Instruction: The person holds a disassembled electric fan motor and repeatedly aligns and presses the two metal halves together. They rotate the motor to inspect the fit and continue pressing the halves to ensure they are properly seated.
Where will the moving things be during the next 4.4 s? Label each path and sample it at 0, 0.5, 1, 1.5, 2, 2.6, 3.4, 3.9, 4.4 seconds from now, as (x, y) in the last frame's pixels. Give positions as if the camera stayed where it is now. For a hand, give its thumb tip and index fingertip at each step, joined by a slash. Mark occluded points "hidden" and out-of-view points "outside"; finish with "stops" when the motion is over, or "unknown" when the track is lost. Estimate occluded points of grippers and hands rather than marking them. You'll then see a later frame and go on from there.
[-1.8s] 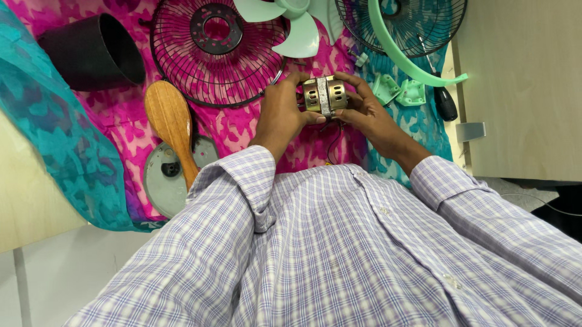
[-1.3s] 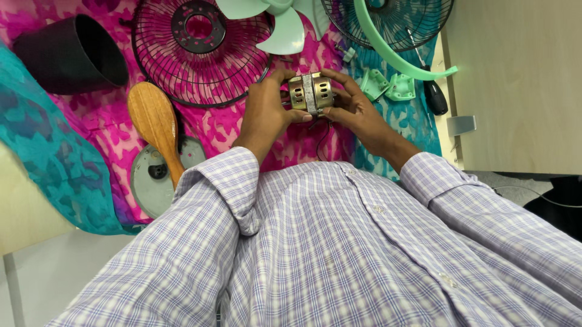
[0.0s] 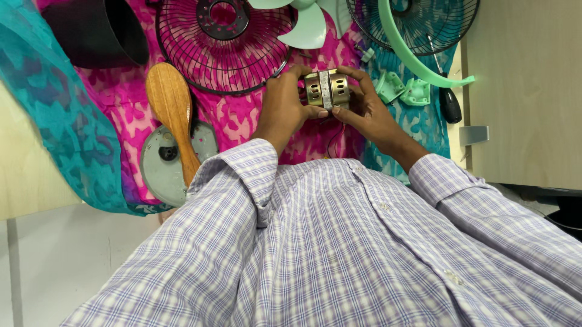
right hand: (335, 113)/(340, 69) (333, 105)/(340, 72) (334, 106)/(343, 74) (335, 108)/(341, 71) (337, 111)/(340, 73) (337, 105)/(342, 69) (336, 109)/(344, 73) (338, 94)/(345, 74) (337, 107)/(345, 73)

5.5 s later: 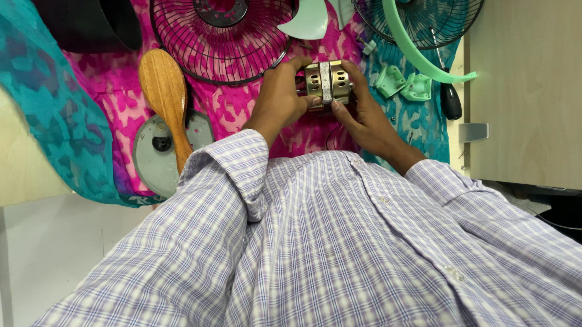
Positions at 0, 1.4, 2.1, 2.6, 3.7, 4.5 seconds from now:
left hand: (319, 103)/(310, 60) (319, 104)/(310, 61) (319, 104)/(311, 61) (320, 101)/(311, 59) (322, 99)/(314, 55) (329, 120)/(320, 57)
right hand: (336, 105)/(344, 64) (337, 102)/(342, 64) (338, 98)/(348, 64) (339, 86)/(343, 61) (340, 86)/(344, 57) (332, 90)/(333, 63)

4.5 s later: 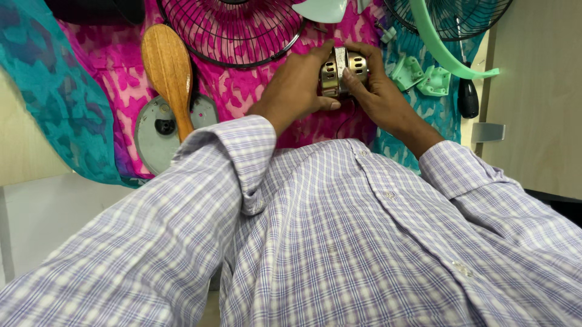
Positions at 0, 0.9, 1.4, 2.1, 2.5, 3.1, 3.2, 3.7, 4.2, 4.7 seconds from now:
brass and silver fan motor: (342, 72) (340, 66) (339, 67) (340, 66) (339, 59) (337, 60) (337, 59) (336, 60) (334, 63) (341, 78)
left hand: (339, 106)/(331, 38) (339, 99)/(345, 38) (344, 99)/(343, 41) (333, 97)/(344, 43) (344, 96)/(342, 33) (342, 96)/(341, 31) (343, 95)/(341, 29) (340, 91)/(338, 28) (340, 95)/(334, 34) (343, 108)/(343, 53)
right hand: (343, 73)/(345, 44) (347, 90)/(353, 42) (349, 85)/(368, 52) (351, 71)/(353, 72) (403, 87)/(405, 74) (425, 114)/(437, 108) (413, 123)/(429, 116) (416, 121)/(425, 119) (440, 110)/(438, 107) (402, 95)/(407, 92)

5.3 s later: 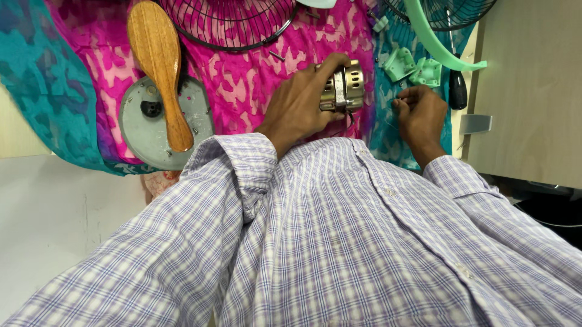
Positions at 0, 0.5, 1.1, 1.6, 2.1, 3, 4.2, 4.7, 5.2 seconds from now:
long thin metal screw: hidden hidden (366, 49) (338, 52) (355, 45) (338, 60) (338, 60) (337, 55) (337, 56)
left hand: (339, 115)/(341, 64) (339, 111)/(337, 53) (334, 59)/(331, 33) (337, 53)/(337, 43) (308, 60)/(306, 56) (340, 61)/(323, 51) (345, 66)/(331, 55) stops
right hand: (397, 102)/(403, 98) (406, 103)/(407, 100) (366, 53)/(366, 40) (341, 50)/(342, 53) (366, 45)/(362, 33) (346, 57)/(355, 48) (347, 61)/(353, 51) (344, 52)/(348, 56) (345, 55)/(351, 59)

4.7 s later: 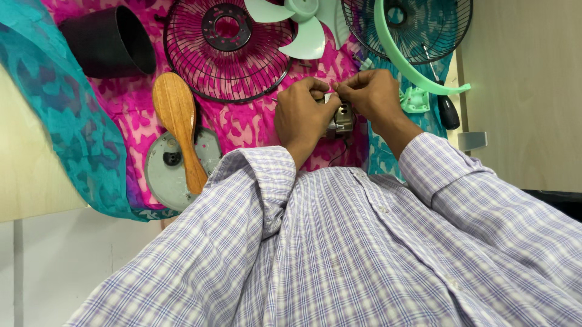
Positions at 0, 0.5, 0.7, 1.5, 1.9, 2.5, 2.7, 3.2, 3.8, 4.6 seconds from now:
right hand: (337, 87)/(341, 89) (338, 89)/(344, 92) (341, 93)/(345, 94) (336, 85)/(340, 96) (341, 92)/(346, 92) (341, 94)/(347, 95) (342, 98)/(358, 95) (344, 100)/(351, 92) (341, 100)/(347, 93) (345, 101)/(355, 98)

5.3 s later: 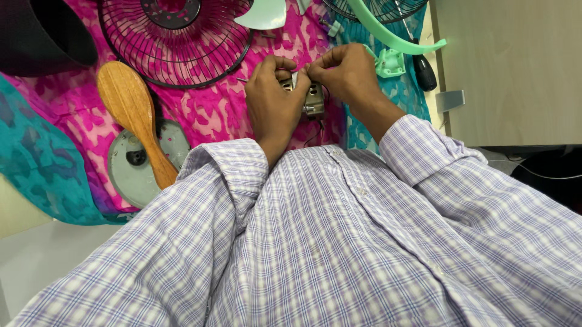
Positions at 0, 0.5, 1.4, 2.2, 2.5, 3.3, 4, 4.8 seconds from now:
right hand: (309, 70)/(315, 70) (306, 68)/(310, 70) (311, 68)/(318, 76) (313, 69)/(314, 70) (311, 67)/(312, 69) (306, 65)/(300, 64) (307, 65)/(312, 66) (309, 65)/(316, 54)

